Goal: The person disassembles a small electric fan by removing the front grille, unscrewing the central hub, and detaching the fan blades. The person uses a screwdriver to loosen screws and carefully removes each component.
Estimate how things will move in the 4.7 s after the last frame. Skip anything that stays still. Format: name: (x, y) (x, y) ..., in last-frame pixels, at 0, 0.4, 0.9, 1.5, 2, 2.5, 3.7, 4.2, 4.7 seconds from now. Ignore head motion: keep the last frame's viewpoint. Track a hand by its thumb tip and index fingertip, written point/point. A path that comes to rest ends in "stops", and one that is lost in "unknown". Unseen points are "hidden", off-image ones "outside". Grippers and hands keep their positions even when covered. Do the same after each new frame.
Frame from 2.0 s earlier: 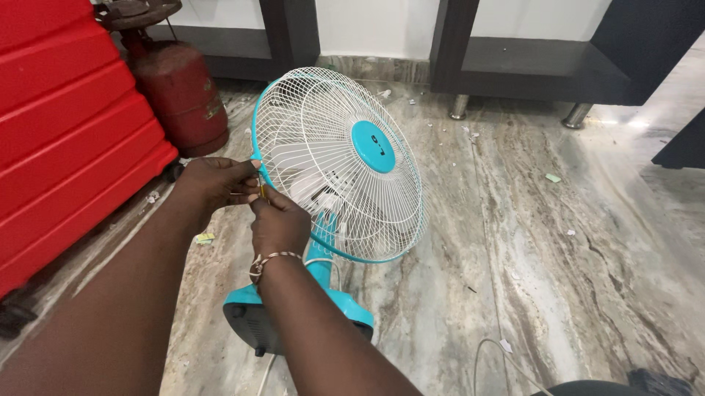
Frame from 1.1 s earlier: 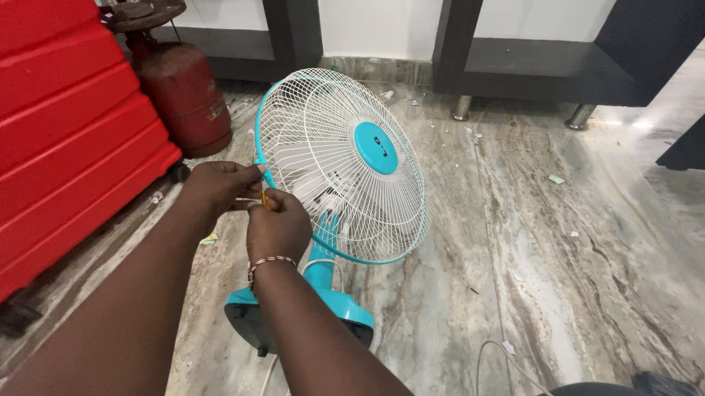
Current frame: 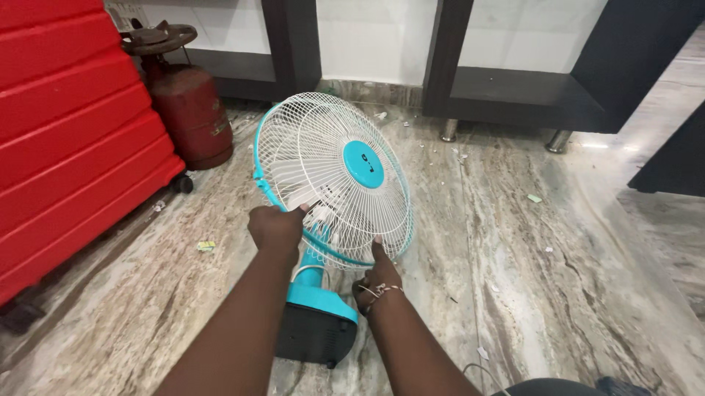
teal table fan with white rear cage: (323, 220) (325, 220) (323, 222) (319, 222) (320, 224) (323, 223) (333, 228) (318, 234) (265, 243)
white front grille with teal cap: (360, 166) (363, 165) (363, 166) (361, 168) (362, 169) (389, 182) (452, 184) (447, 193) (400, 212)
teal plastic rim ring: (332, 185) (336, 185) (335, 186) (333, 185) (335, 185) (381, 192) (475, 220) (442, 207) (405, 213)
small yellow screwdriver: (372, 248) (401, 259) (406, 252) (335, 244) (334, 247) (348, 224) (422, 239) (400, 240) (388, 246)
left hand: (308, 207)/(275, 212) (298, 196)/(281, 210) (300, 202)/(280, 207) (308, 208)/(287, 208) (310, 207)/(296, 216) (313, 201)/(312, 225) (307, 228)/(300, 236) (267, 260)/(262, 239) (193, 277)/(182, 256)
right hand: (380, 237)/(371, 257) (381, 249)/(377, 260) (385, 248)/(386, 256) (329, 252)/(334, 240) (333, 256)/(341, 251) (349, 243)/(358, 233) (423, 247)/(433, 236) (402, 251)/(410, 239) (393, 256)/(399, 244)

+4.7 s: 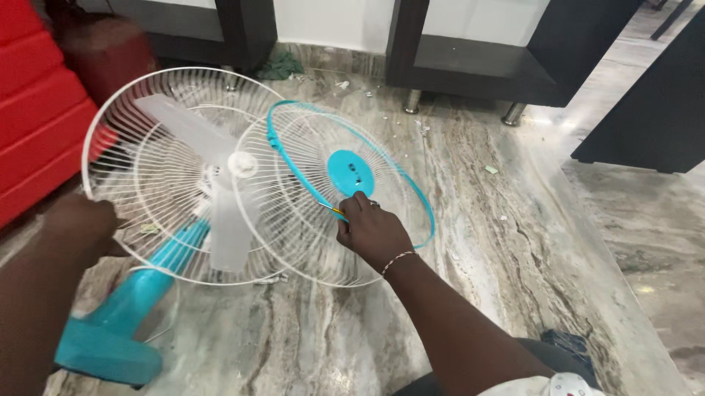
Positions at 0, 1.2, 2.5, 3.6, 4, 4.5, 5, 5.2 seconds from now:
teal table fan with white rear cage: (203, 211) (136, 221) stops
white front grille with teal cap: (348, 176) (290, 174) (345, 189) (328, 236) (315, 241) (316, 241) (319, 237) (319, 236)
teal plastic rim ring: (352, 176) (391, 185) (405, 212) (385, 212) stops
small yellow screwdriver: (336, 211) (353, 223) (420, 227) (339, 240) (316, 212) (308, 215) (312, 219) (315, 220)
left hand: (116, 251)/(100, 228) (200, 201)/(190, 203) (366, 237)/(360, 178) (280, 331)/(292, 306) (303, 262)/(288, 234) (314, 279)/(286, 232) stops
right hand: (341, 221)/(348, 209) (356, 233)/(357, 226) (422, 211)/(412, 212) (345, 226)/(334, 214) (301, 220)/(311, 227) (297, 218)/(302, 217) (305, 228)/(311, 218) (306, 230)/(312, 220)

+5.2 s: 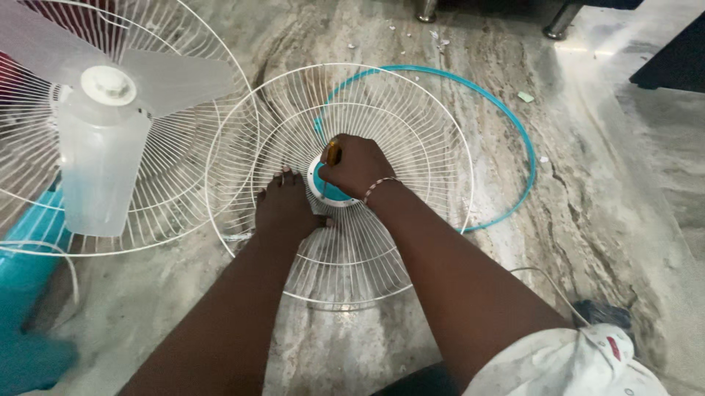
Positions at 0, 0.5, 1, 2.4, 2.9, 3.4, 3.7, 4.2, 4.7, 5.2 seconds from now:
left hand: (334, 230)/(292, 172) (334, 229)/(293, 172) (334, 226)/(294, 170) (336, 226)/(294, 170) (334, 227)/(294, 171) (337, 228)/(296, 175) (337, 227)/(299, 173) (339, 223)/(307, 166) (332, 224)/(304, 176) (334, 227)/(303, 176)
right hand: (320, 174)/(328, 161) (325, 178)/(330, 163) (315, 171)/(333, 153) (322, 166)/(341, 148) (315, 174)/(314, 157) (317, 154)/(336, 147) (321, 157)/(333, 138) (325, 157)/(326, 136) (313, 161)/(312, 138) (319, 161)/(319, 135)

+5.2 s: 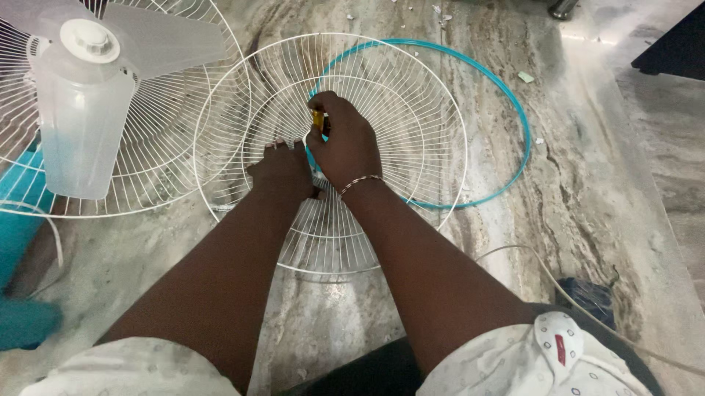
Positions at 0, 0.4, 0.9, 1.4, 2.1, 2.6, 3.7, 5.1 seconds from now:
small yellow screwdriver: (317, 126) (320, 128) (325, 129) (327, 126) (332, 134) (324, 133) (340, 118) (344, 94)
left hand: (325, 200)/(295, 146) (328, 200)/(298, 150) (319, 173)/(316, 170) (313, 173)/(315, 169) (313, 177)/(312, 167) (311, 175)/(314, 168) (318, 169)/(317, 172) (343, 176)/(314, 129)
right hand: (312, 129)/(313, 101) (309, 129)/(314, 106) (314, 126)/(321, 104) (318, 125)/(323, 102) (324, 123)/(333, 104) (314, 127)/(316, 108) (336, 120)/(335, 100) (350, 88)/(352, 67)

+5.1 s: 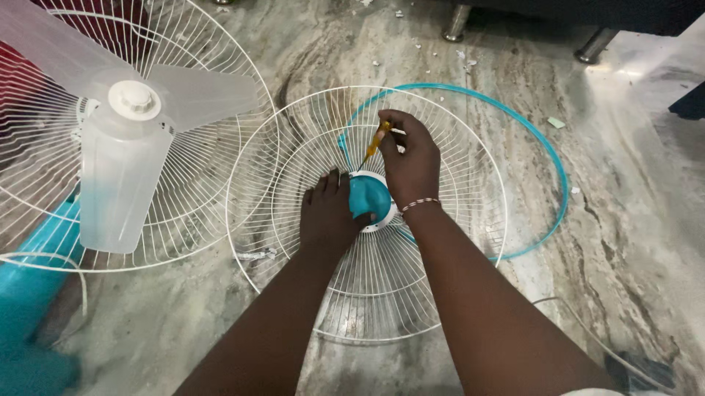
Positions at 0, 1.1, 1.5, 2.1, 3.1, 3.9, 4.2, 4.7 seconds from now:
small yellow screwdriver: (376, 141) (357, 145) (349, 146) (344, 145) (347, 147) (343, 139) (350, 140) (355, 140)
right hand: (381, 135)/(383, 116) (351, 143)/(355, 121) (343, 142)/(340, 120) (329, 148)/(329, 125) (345, 135)/(339, 116) (335, 143)/(339, 118) (344, 137)/(346, 112) (347, 137)/(347, 112)

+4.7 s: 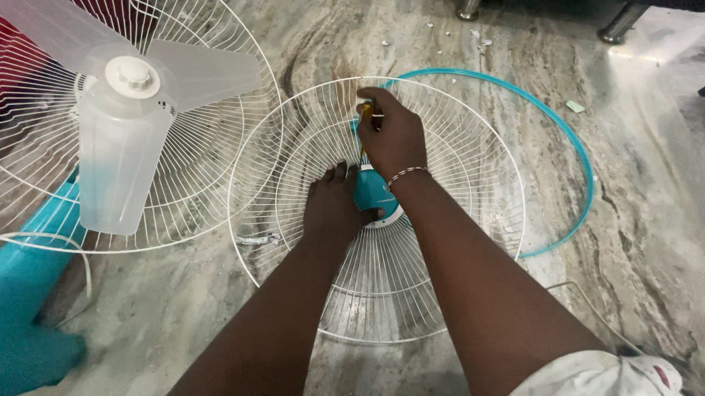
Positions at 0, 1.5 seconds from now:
small yellow screwdriver: (366, 126) (373, 155)
right hand: (357, 123)/(358, 96) (362, 169)/(373, 150)

